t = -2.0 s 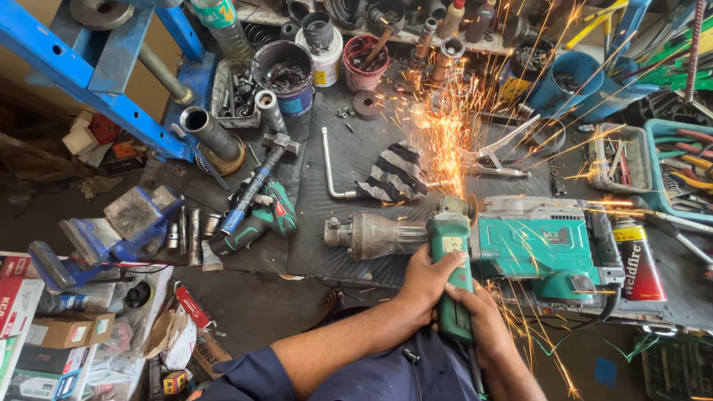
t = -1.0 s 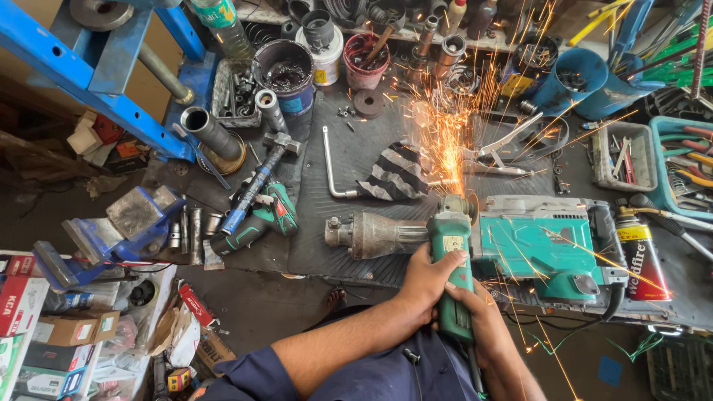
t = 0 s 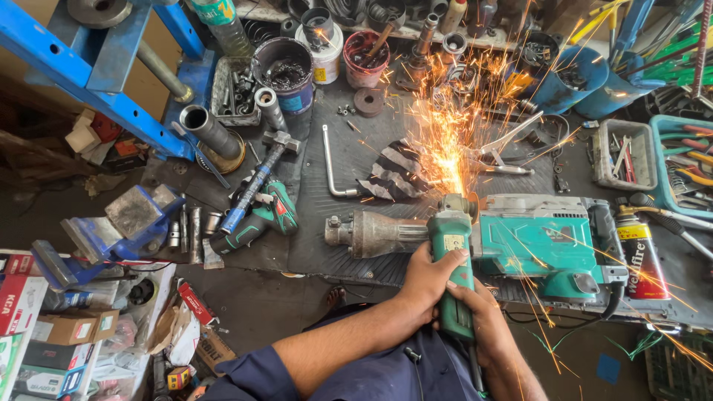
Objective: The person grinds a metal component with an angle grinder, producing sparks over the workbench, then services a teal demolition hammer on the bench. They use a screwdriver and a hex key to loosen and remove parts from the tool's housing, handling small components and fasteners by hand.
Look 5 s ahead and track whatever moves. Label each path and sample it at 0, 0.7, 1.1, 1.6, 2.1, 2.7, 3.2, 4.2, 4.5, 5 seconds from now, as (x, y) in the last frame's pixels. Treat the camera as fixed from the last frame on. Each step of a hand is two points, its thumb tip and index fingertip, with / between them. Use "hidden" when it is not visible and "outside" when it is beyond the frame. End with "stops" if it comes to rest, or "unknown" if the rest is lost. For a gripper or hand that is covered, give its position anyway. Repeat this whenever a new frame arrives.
green angle grinder: (452, 262) (453, 262) (454, 262) (454, 262) (454, 262) (454, 263) (453, 263) (454, 255) (443, 254) (438, 253)
left hand: (462, 251)/(456, 249) (463, 251)/(457, 251) (463, 250)/(459, 248) (463, 249)/(458, 248) (462, 250)/(456, 248) (462, 252)/(456, 250) (462, 252)/(457, 250) (462, 247)/(458, 245) (449, 247)/(451, 239) (444, 248)/(444, 238)
right hand: (456, 286)/(443, 281) (455, 285)/(443, 281) (456, 285)/(444, 282) (456, 284)/(443, 283) (456, 286)/(444, 281) (456, 286)/(443, 283) (455, 287)/(443, 284) (450, 282)/(442, 273) (439, 284)/(438, 267) (429, 283)/(438, 260)

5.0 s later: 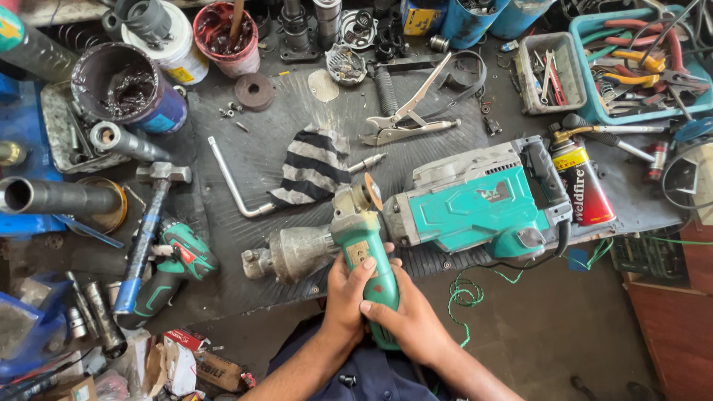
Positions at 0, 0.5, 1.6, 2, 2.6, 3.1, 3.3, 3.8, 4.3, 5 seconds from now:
green angle grinder: (368, 263) (371, 261) (387, 265) stops
left hand: (370, 261)/(373, 240) (373, 262)/(371, 242) (395, 260)/(388, 243) (396, 259)/(392, 245) (397, 255)/(391, 248) stops
right hand: (364, 305)/(373, 266) (370, 308)/(372, 268) (390, 303)/(382, 277) (392, 301)/(385, 279) (398, 292)/(388, 287) (399, 285)/(389, 287) stops

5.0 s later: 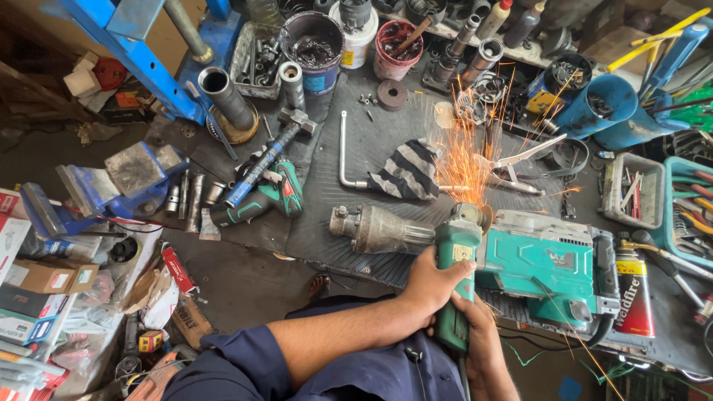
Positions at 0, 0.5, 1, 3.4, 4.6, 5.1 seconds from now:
green angle grinder: (458, 271) (457, 269) (569, 301) (686, 331) stops
steel hammer with blue and black handle: (266, 158) (266, 158) (266, 158) (266, 158) (276, 148) (306, 156)
long blue-handled screwdriver: hidden hidden hidden hidden (612, 209) (594, 197)
left hand: (470, 264)/(459, 257) (468, 263)/(457, 260) (549, 317)/(533, 285) outside (272, 167)/(252, 165) (308, 184)/(301, 189)
right hand: (458, 295)/(442, 292) (457, 294)/(443, 290) (524, 336)/(544, 312) (639, 302)/(661, 289) (681, 180)/(654, 214) (597, 166)/(587, 196)

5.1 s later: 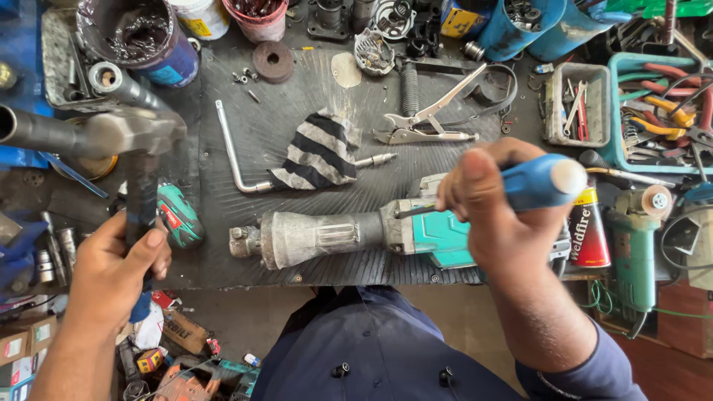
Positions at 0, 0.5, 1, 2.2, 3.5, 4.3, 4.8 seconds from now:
steel hammer with blue and black handle: (141, 200) (120, 242) (155, 259) (241, 54) (326, 137) (173, 239) (201, 216)
long blue-handled screwdriver: (479, 195) (423, 181) (431, 184) (443, 170) (418, 210) (597, 186) (575, 197)
left hand: (161, 231)/(164, 232) (161, 307)/(172, 267) (158, 323)/(181, 278) (236, 187)/(132, 150) (353, 253)/(270, 177) (183, 237)/(150, 231) (188, 221)/(173, 199)
right hand: (474, 155)/(475, 191) (367, 159)/(405, 181) (375, 158)/(403, 176) (395, 157)/(409, 173) (377, 211)/(404, 216) (708, 159)/(689, 190) unknown

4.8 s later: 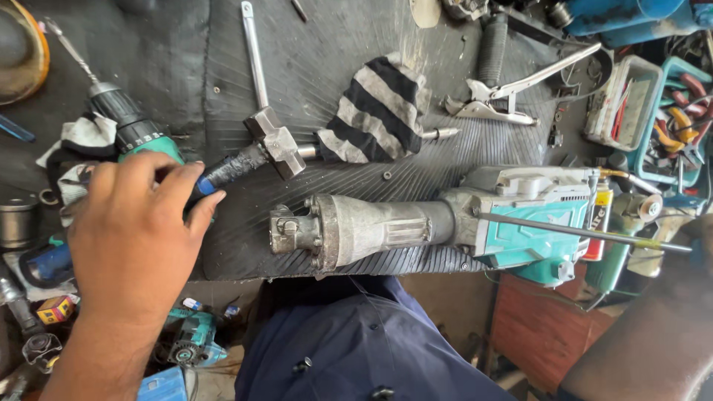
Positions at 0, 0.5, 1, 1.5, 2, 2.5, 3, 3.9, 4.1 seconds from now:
long blue-handled screwdriver: (659, 222) (644, 234) (628, 246) (669, 253) (410, 225) (376, 312) (375, 298) (417, 305) (424, 303)
left hand: (213, 205)/(193, 173) (219, 202)/(198, 167) (227, 203)/(211, 173) (274, 206)/(262, 171) (399, 270)/(403, 248) (327, 373)/(351, 319) (343, 356)/(346, 305) (403, 368)/(394, 313) (417, 362)/(404, 317)

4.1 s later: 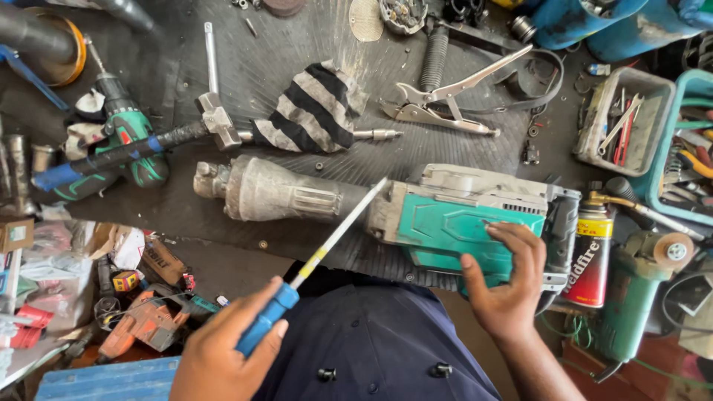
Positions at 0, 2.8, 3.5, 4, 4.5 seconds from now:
steel hammer with blue and black handle: (145, 148) (184, 177) (183, 174) (172, 148) (153, 143)
long blue-handled screwdriver: (303, 274) hidden hidden (497, 300) (412, 269)
left hand: (281, 329)/(275, 279) (177, 185)/(174, 151) (176, 185)/(178, 147) (166, 159)/(166, 123) (160, 151)/(150, 126)

